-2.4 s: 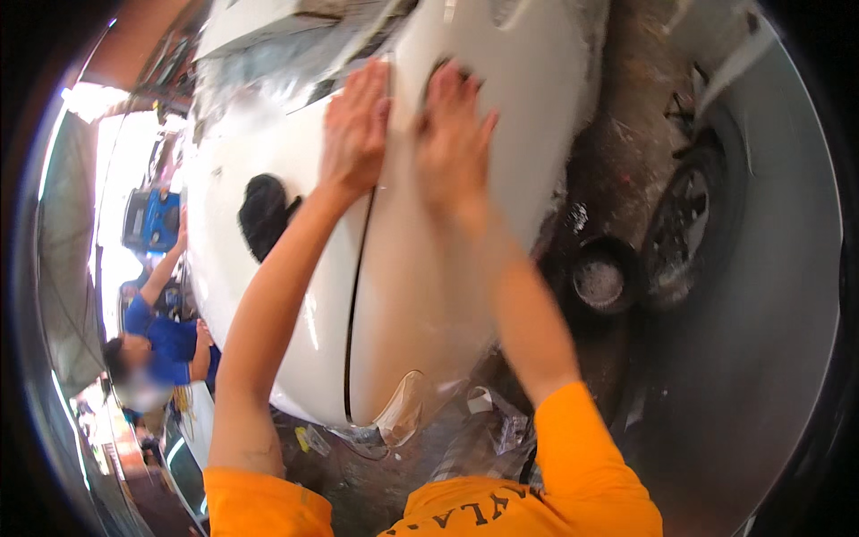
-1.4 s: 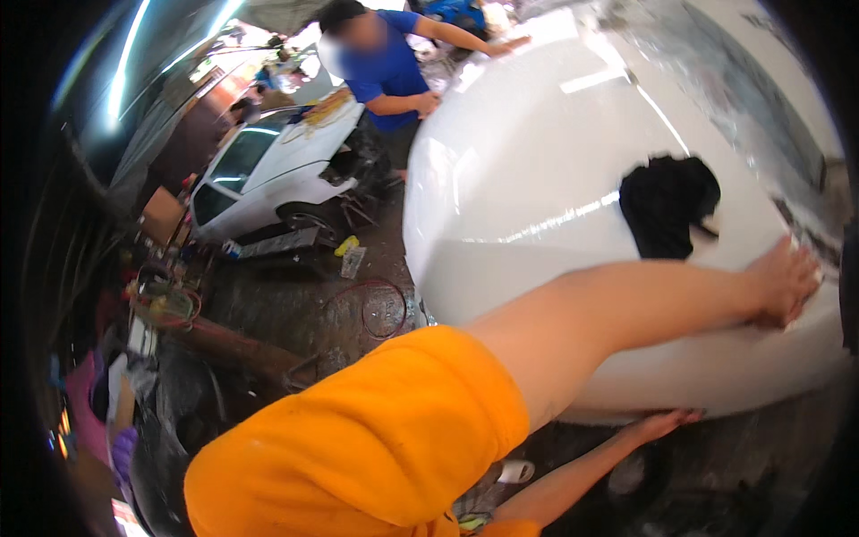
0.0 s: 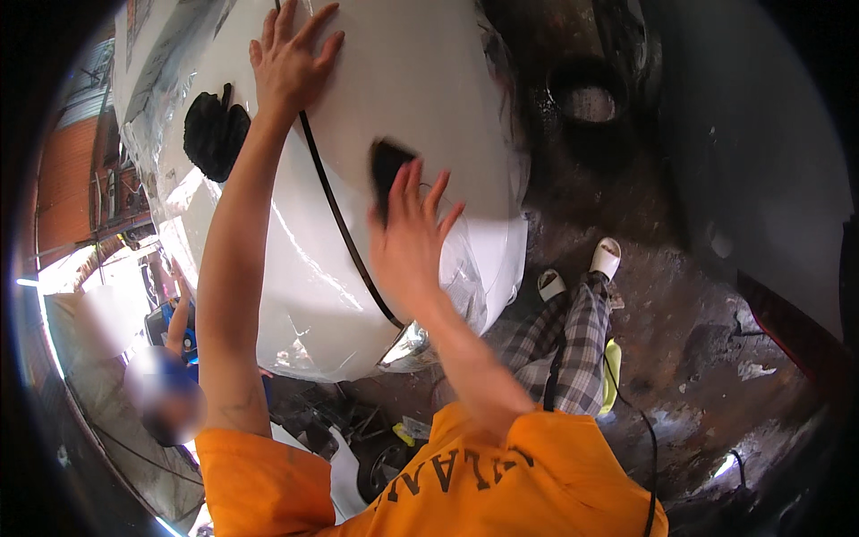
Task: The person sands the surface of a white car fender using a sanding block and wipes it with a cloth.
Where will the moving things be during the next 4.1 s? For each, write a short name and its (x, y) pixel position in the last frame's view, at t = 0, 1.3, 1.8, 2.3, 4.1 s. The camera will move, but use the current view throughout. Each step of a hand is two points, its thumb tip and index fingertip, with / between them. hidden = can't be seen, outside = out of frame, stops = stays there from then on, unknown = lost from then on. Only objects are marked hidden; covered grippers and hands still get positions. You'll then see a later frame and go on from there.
black sanding block: (393, 179) (498, 113) (413, 210) (457, 224) (453, 223)
left hand: (337, 33)/(335, 2) (322, 42)/(316, 14) (333, 44)/(321, 17) (344, 37)/(317, 14) (330, 34)/(311, 10)
right hand: (370, 215)/(410, 169) (474, 124)/(477, 131) (436, 246)/(412, 196) (461, 236)/(441, 202) (454, 250)/(458, 204)

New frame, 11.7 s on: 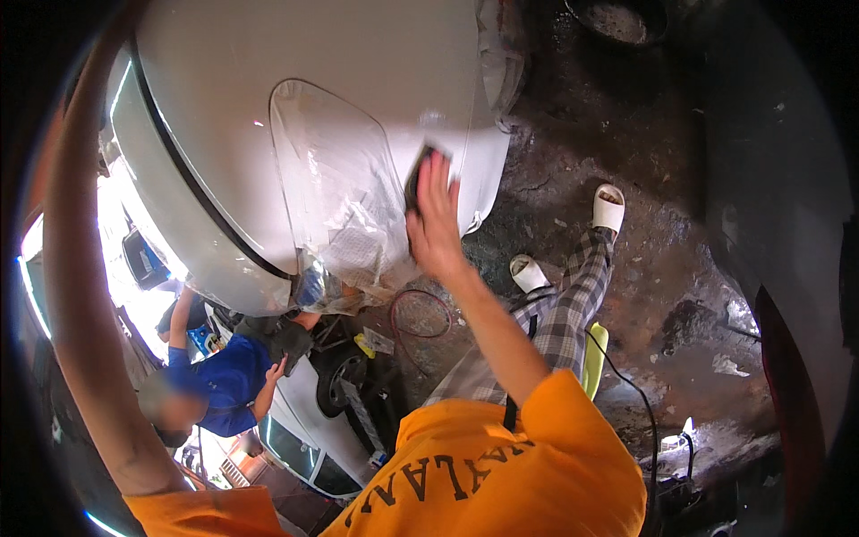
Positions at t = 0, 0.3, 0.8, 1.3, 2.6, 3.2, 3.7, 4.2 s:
black sanding block: (424, 183) (404, 36) (422, 79) (401, 78) (265, 48) (263, 31) outside hidden
right hand: (403, 200)/(431, 143) (377, 100)/(400, 36) (393, 114)/(422, 52) (370, 108)/(392, 41) (257, 58)/outside (272, 77)/(233, 12) (262, 59)/outside (660, 86)/(686, 16)

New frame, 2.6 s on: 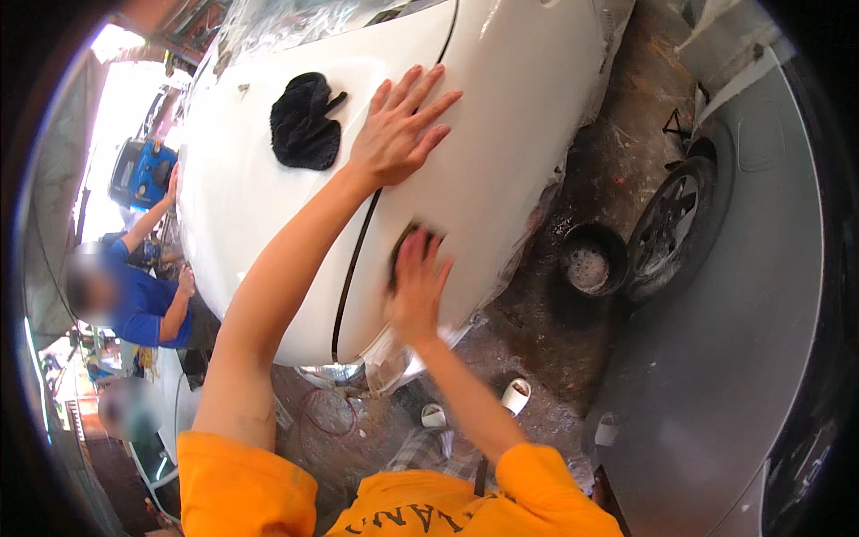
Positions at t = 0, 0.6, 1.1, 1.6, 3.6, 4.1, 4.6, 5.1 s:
black sanding block: (412, 255) (416, 244) (436, 196) hidden hidden (587, 89) hidden hidden
black cloth: (305, 122) (305, 122) (305, 122) (310, 236) (589, 268) (509, 91) (435, 181) (376, 306)
left hand: (445, 126)/(462, 91) (459, 121)/(469, 89) (455, 94)/(456, 58) (359, 225)/(350, 205) (467, 101)/(480, 74) (425, 151)/(436, 133) (390, 495)/(389, 491) (375, 406)/(388, 396)
right hand: (401, 250)/(428, 213) (401, 265)/(412, 217) (403, 253)/(416, 205) (547, 368)/(577, 343) (595, 276)/(592, 278) (580, 60)/(566, 49) (425, 200)/(440, 183) (380, 299)/(379, 287)

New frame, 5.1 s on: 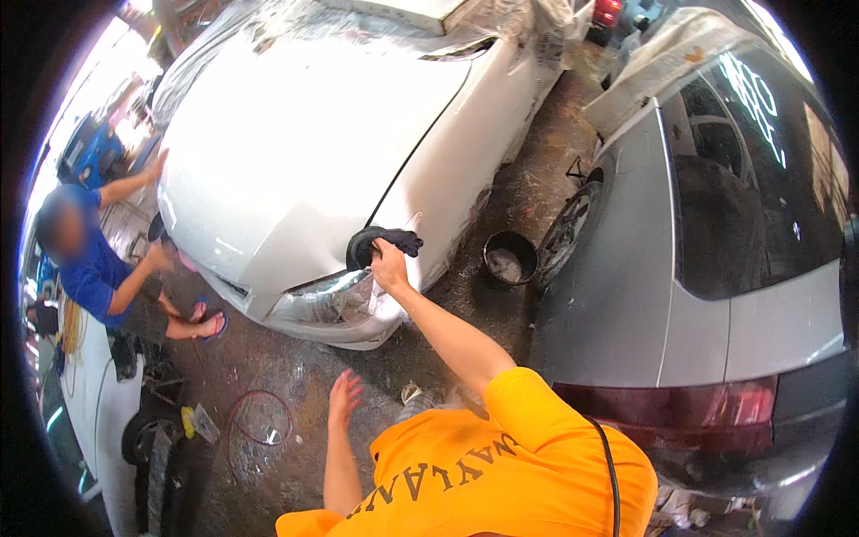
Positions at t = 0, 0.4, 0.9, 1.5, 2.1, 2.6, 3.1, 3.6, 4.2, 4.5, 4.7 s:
black sanding block: hidden hidden hidden hidden hidden hidden (425, 119) (587, 212) (537, 269) (530, 266) (526, 264)
black cloth: (381, 246) (353, 272) (411, 110) (485, 59) (446, 186) (490, 171) (413, 162) (436, 27) (348, 118) (346, 108) (346, 108)
left hand: (343, 373)/(349, 370) (319, 260)/(344, 247) (427, 106)/(408, 111) (486, 65)/(489, 64) (451, 201)/(454, 183) (500, 175)/(482, 157) (414, 139)/(413, 146) (459, 11)/(439, 1) (364, 109)/(338, 84) (436, 134)/(418, 88) (673, 343)/(709, 312)
right hand: (373, 251)/(370, 243) (349, 270)/(349, 263) (533, 217)/(527, 215) (532, 303)/(530, 306) (533, 255)/(530, 258) (459, 182)/(449, 177) (433, 126)/(436, 121) (583, 211)/(592, 216) (531, 278)/(542, 285) (515, 283)/(528, 281) (520, 258)/(532, 256)

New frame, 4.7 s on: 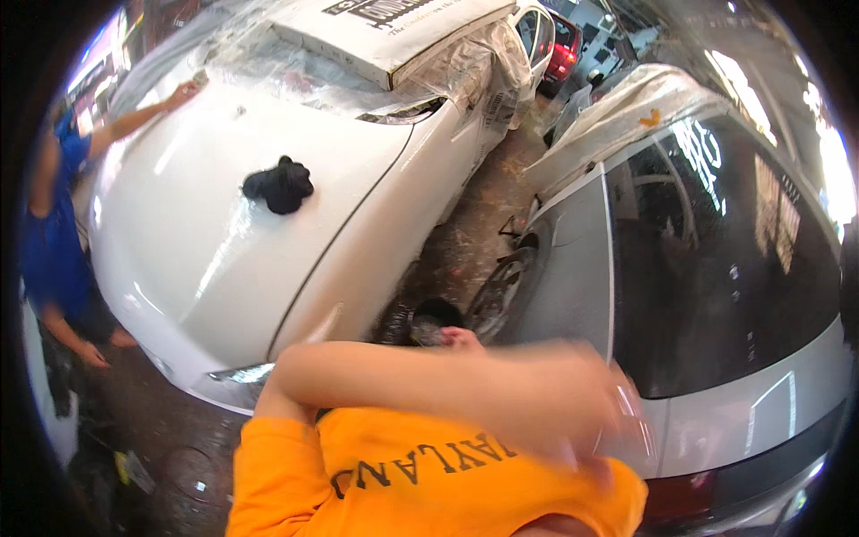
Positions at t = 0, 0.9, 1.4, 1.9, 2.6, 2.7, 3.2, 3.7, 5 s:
black sanding block: (449, 355) (432, 344) (443, 345) (465, 371) (412, 215) (369, 235) (394, 192) (371, 216) (449, 174)
left hand: (595, 474)/(637, 436) (602, 483)/(617, 471) (549, 417)/(563, 414) (371, 227)/(388, 200) (379, 191)/(399, 172) (393, 155)/(406, 135) (392, 138)/(402, 120) (396, 137)/(407, 120) (400, 140)/(406, 121)
right hand: (442, 351)/(454, 349) (423, 346)/(433, 346) (442, 348)/(453, 346) (460, 372)/(464, 374) (406, 210)/(419, 205) (349, 235)/(372, 222) (377, 191)/(397, 185) (347, 218)/(375, 204) (441, 172)/(448, 173)

